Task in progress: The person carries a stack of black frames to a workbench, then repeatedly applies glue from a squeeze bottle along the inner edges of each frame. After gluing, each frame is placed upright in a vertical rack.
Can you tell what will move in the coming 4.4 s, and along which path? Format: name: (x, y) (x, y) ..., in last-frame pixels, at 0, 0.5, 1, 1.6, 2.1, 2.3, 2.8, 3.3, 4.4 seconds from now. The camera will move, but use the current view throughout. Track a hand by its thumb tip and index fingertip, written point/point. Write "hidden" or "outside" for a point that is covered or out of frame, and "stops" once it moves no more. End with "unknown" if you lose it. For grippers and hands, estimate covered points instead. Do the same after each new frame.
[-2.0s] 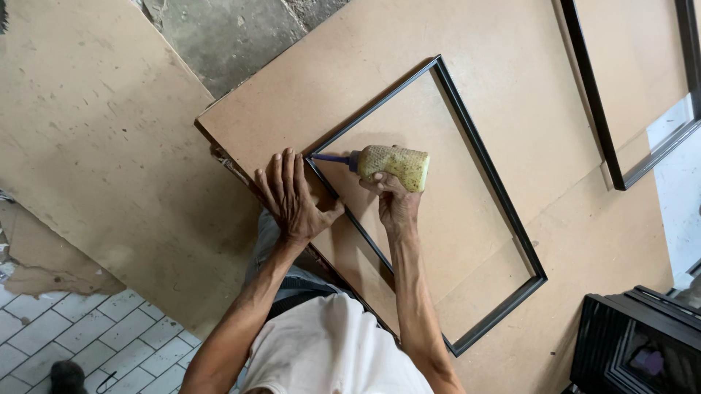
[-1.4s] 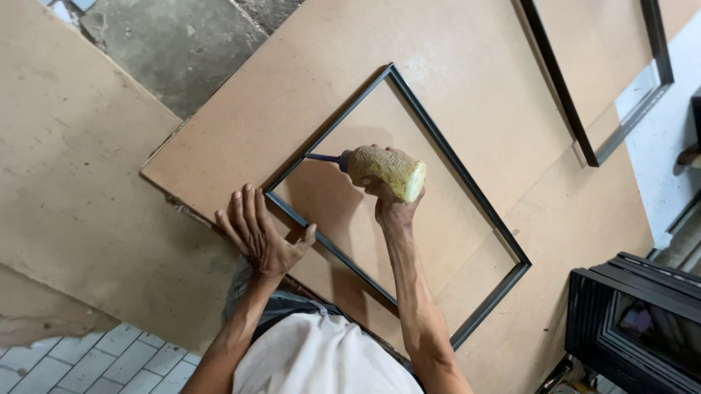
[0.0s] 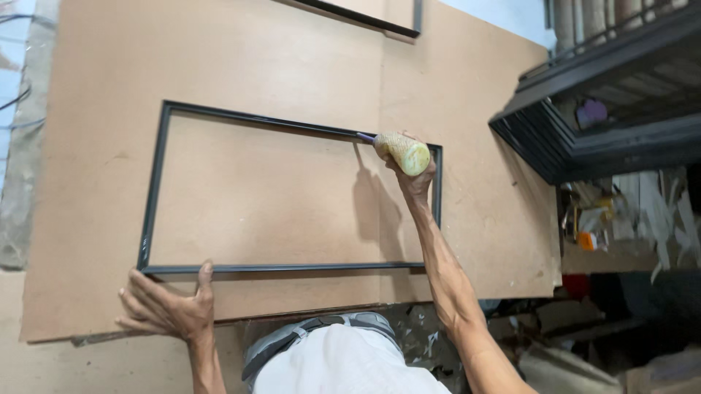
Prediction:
glue squeeze bottle with purple nozzle: (402, 152) (443, 164) (431, 253) (424, 239) (188, 224) (131, 217) (338, 229) (507, 275) (528, 341)
black rectangular frame: (296, 195) (296, 195) (296, 195) (296, 195) (296, 195) (296, 195) (296, 195) (301, 85) outside
left hand: (210, 265)/(133, 275) (197, 263)/(115, 273) (194, 274)/(114, 279) (200, 269)/(120, 278) (237, 269)/(137, 275) (237, 266)/(135, 277) (250, 269)/(172, 258) (312, 169)/(314, 144) (579, 5)/(564, 8)
right hand: (383, 159)/(406, 136) (430, 166)/(448, 146) (423, 252)/(434, 230) (417, 253)/(421, 227) (197, 233)/(187, 199) (145, 234)/(144, 194) (333, 245)/(333, 226) (505, 279)/(506, 280) (529, 346)/(530, 332)

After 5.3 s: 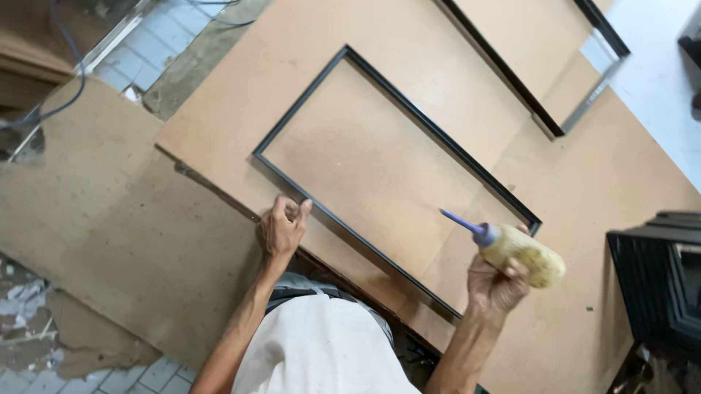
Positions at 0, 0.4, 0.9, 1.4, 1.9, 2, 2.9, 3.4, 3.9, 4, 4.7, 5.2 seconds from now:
glue squeeze bottle with purple nozzle: (519, 255) (363, 155) (343, 165) (383, 116) (398, 86) (387, 99) (567, 263) (481, 296) (479, 335) (471, 304) (305, 131) (447, 276)
left hand: (307, 203)/(291, 207) (303, 188)/(261, 162) (303, 193)/(261, 169) (303, 196)/(260, 172) (302, 198)/(260, 172) (302, 198)/(259, 171) (278, 186)/(237, 157) (271, 185)/(229, 155) (281, 189)/(238, 160) (288, 190)/(243, 161) (320, 206)/(257, 158) (303, 203)/(243, 150)
right hand: (504, 263)/(518, 234) (355, 162)/(358, 149) (337, 172)/(345, 151) (374, 119)/(385, 103) (380, 91)/(402, 67) (374, 104)/(396, 76) (545, 246)/(574, 250) (474, 292)/(500, 280) (465, 332)/(480, 315) (457, 308)/(469, 289) (293, 142)/(308, 123) (436, 277)/(445, 264)

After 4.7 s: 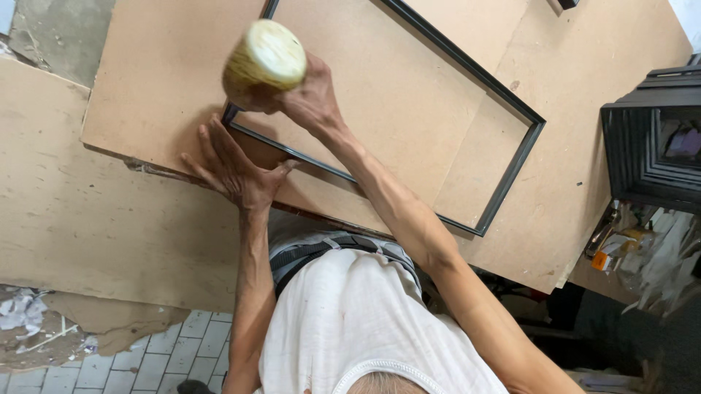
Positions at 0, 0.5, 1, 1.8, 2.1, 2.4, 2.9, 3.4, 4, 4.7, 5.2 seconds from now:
glue squeeze bottle with purple nozzle: (264, 66) (452, 194) (539, 248) (511, 274) (513, 266) (512, 285) (533, 278) (569, 225) (542, 153) (527, 129) (372, 70)
black rectangular frame: (383, 109) (383, 109) (378, 102) outside outside stops
black rectangular frame: hidden hidden hidden hidden hidden outside outside (379, 62) (383, 124) (386, 89) (378, 94)
left hand: (306, 155)/(213, 117) (282, 153)/(187, 107) (332, 181)/(330, 128) (477, 77)/(506, 42) (695, 94)/outside outside outside (318, 71)/(303, 61) (305, 164)/(286, 143) (313, 139)/(300, 123) (274, 121)/(203, 99)
right hand: (254, 87)/(263, 53) (441, 198)/(447, 183) (528, 250)/(533, 248) (515, 278)/(515, 268) (523, 276)/(523, 258) (524, 295)/(524, 279) (552, 282)/(554, 267) (594, 236)/(593, 221) (551, 159)/(546, 137) (524, 133)/(519, 114) (362, 91)/(359, 56)

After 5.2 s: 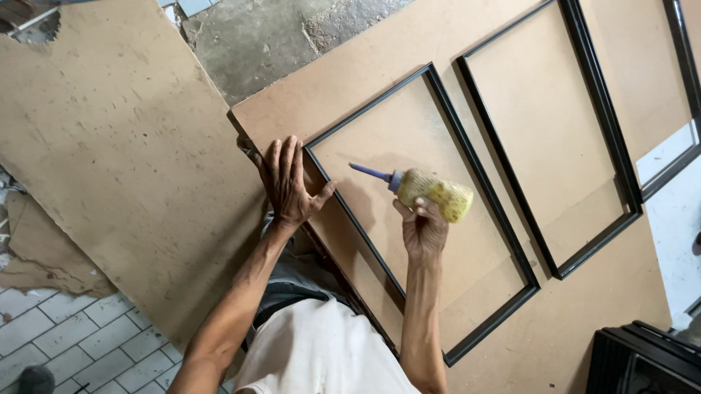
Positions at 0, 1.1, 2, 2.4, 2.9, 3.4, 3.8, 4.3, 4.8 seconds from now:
glue squeeze bottle with purple nozzle: (432, 195) (404, 166) (454, 119) (488, 193) (543, 301) (505, 302) (454, 367) (467, 363) (370, 173)
left hand: (337, 185)/(298, 140) (334, 195)/(298, 156) (333, 195)/(297, 155) (327, 190)/(291, 149) (313, 175)/(276, 132) (306, 173)/(274, 127) (296, 176)/(267, 130) (310, 176)/(277, 134) (343, 210)/(299, 141)
right hand: (417, 204)/(427, 180) (390, 170)/(412, 147) (434, 119)/(469, 98) (467, 185)/(506, 175) (530, 288)/(553, 293) (498, 295)/(527, 295) (449, 360)/(476, 357) (453, 360)/(470, 349) (368, 185)/(380, 157)

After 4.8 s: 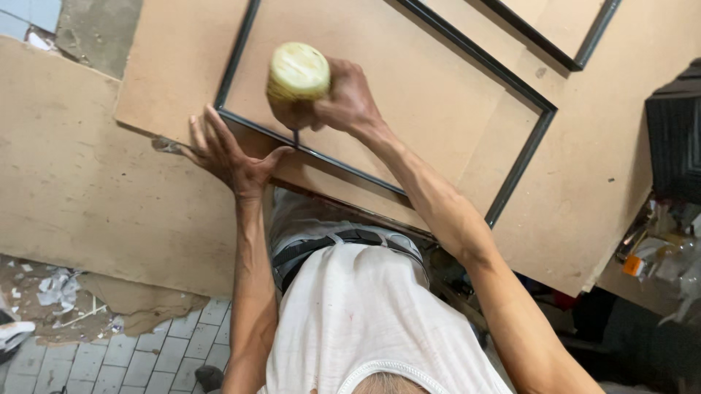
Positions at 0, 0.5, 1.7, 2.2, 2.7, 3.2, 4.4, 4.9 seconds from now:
glue squeeze bottle with purple nozzle: (297, 85) (335, 101) (537, 219) (527, 228) (528, 235) (536, 246) (573, 237) (543, 154)
black rectangular frame: (383, 98) (383, 98) outside outside outside stops
black rectangular frame: hidden hidden hidden hidden hidden outside (387, 123) (403, 112)
left hand: (299, 142)/(203, 98) (295, 135)/(200, 94) (415, 65)/(418, 29) (430, 91)/(434, 43) outside outside (303, 156)/(307, 161) (322, 147)/(300, 140)
right hand: (303, 101)/(296, 60) (321, 112)/(324, 80) (543, 223)/(543, 213) (537, 236)/(532, 217) (543, 244)/(536, 219) (584, 234)/(568, 208) (569, 257)/(568, 220) (546, 165)/(536, 135)

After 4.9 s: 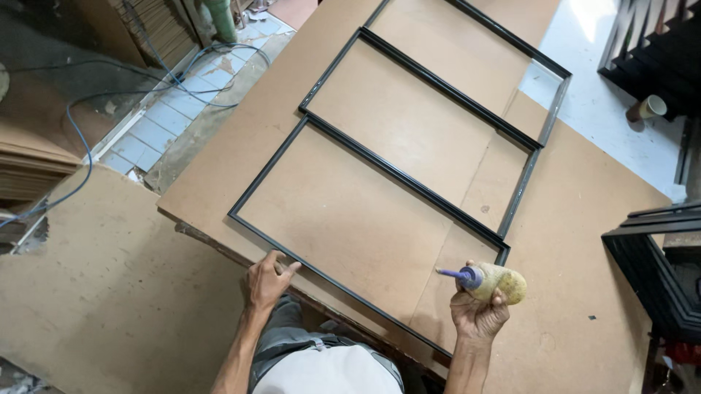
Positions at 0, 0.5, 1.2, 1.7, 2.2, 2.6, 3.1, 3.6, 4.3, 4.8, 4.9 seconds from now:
glue squeeze bottle with purple nozzle: (491, 283) (448, 234) (467, 239) (439, 227) (411, 215) (364, 204) (321, 199) (311, 216) (361, 137) (346, 158) (363, 166)
black rectangular frame: (367, 241) (371, 247) hidden hidden (391, 198) (376, 231) (367, 224) stops
left hand: (298, 264)/(282, 258) (250, 215)/(234, 216) unknown
right hand: (493, 293)/(482, 266) (444, 243)/(436, 224) (461, 233)/(460, 224) unknown

